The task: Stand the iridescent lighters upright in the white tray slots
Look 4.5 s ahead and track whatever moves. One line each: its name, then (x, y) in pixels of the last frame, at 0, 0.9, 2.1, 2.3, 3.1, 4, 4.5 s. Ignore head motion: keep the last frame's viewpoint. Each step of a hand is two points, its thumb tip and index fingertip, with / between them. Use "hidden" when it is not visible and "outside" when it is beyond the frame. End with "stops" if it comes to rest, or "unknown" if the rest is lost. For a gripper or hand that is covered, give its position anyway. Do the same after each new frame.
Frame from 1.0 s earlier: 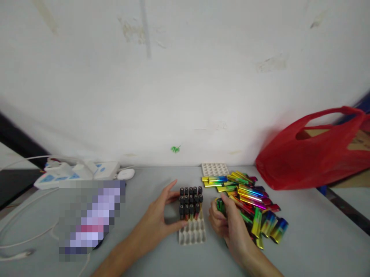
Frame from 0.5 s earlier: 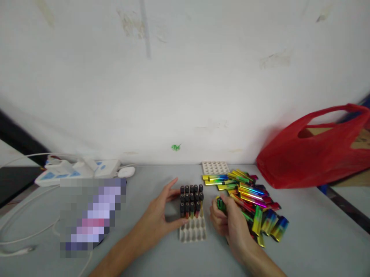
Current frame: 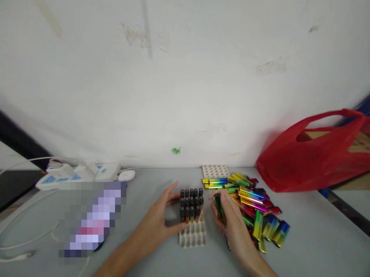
green-gold iridescent lighter: (220, 206) (205, 211) stops
magenta-gold iridescent lighter: hidden (229, 216) (225, 208) (223, 208) (225, 191) (224, 206) (221, 205)
left hand: (186, 223)/(179, 183) (186, 223)/(179, 183) (186, 223)/(179, 183) (185, 223)/(179, 184) (187, 238)/(180, 184) (188, 256)/(181, 187) (188, 255)/(180, 187)
right hand: (220, 192)/(211, 202) (209, 210)/(204, 204) (220, 201)/(219, 200) (219, 204)/(220, 204) (227, 187)/(221, 189) (220, 193)/(219, 207) (220, 191)/(210, 205)

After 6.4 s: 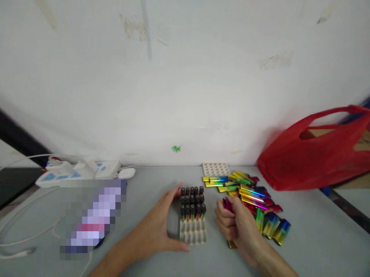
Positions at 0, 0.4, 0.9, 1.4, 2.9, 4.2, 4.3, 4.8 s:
magenta-gold iridescent lighter: (227, 205) (224, 207) (195, 243) (187, 239) (182, 224) stops
right hand: (222, 195)/(229, 218) (224, 190)/(214, 205) (194, 250)/(192, 234) (180, 255)/(179, 236) (221, 196)/(219, 170) (213, 180)/(216, 180) (213, 177)/(219, 180) (215, 183)/(213, 176)

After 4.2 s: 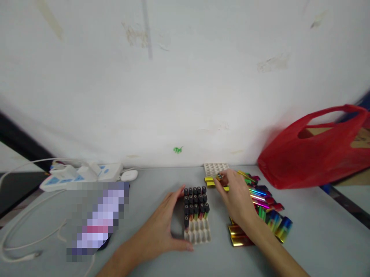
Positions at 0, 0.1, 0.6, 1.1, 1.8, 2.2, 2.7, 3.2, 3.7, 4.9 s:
blue-gold iridescent lighter: (217, 179) (219, 179) (217, 180) (225, 183) (224, 183) (220, 185) (222, 186) (223, 187) (220, 189) (218, 191)
right hand: (215, 179)/(218, 179) (215, 176)/(221, 179) (217, 181)/(215, 175) (219, 178)/(219, 178) (223, 169)/(220, 183) (218, 173)/(217, 187) (220, 175)/(220, 192) (218, 180)/(222, 193) (215, 184)/(221, 197) (216, 176)/(211, 187)

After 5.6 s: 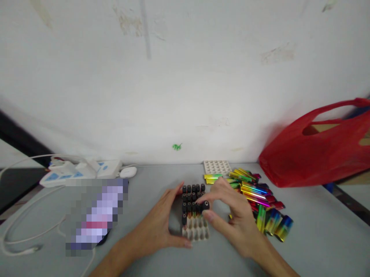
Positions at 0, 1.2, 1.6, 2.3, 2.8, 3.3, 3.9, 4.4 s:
blue-gold iridescent lighter: (203, 207) (192, 221) stops
red-gold iridescent lighter: hidden hidden hidden (242, 240) (233, 246) (247, 185) (225, 185) (225, 190)
right hand: (204, 209)/(198, 205) (189, 226)/(188, 219) (195, 214)/(189, 210) (250, 240)/(244, 244) (231, 245)/(232, 243) (228, 180)/(227, 180) (226, 175)/(219, 186) (220, 180)/(225, 198)

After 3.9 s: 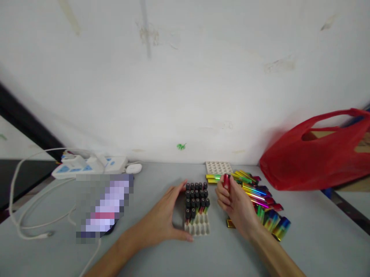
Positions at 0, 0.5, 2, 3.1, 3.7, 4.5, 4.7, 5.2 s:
red-gold iridescent lighter: (226, 184) (226, 189) (219, 194) (200, 217) (197, 215) stops
green-gold iridescent lighter: (231, 186) (231, 186) (231, 186) (231, 186) (226, 185) (221, 185) stops
right hand: (228, 175)/(221, 185) (222, 179)/(226, 197) (220, 180)/(213, 197) (202, 227)/(196, 215) (213, 195)/(209, 190) (223, 193)/(215, 185) (220, 193)/(212, 186) (214, 187)/(212, 185)

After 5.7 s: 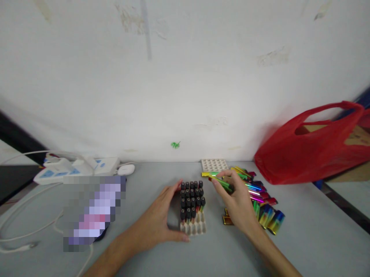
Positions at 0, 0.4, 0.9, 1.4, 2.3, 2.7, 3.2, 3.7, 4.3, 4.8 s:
green-gold iridescent lighter: (221, 182) (224, 185) (224, 185) (223, 189) (222, 190) (222, 190) (222, 197) (205, 219) (199, 213) (198, 214)
right hand: (213, 179)/(216, 178) (221, 176)/(218, 184) (222, 172)/(215, 181) (220, 178)/(227, 199) (218, 181)/(225, 200) (218, 176)/(219, 197) (217, 182)/(209, 187) (204, 231)/(198, 219) (198, 221)/(194, 209) (224, 187)/(220, 186)

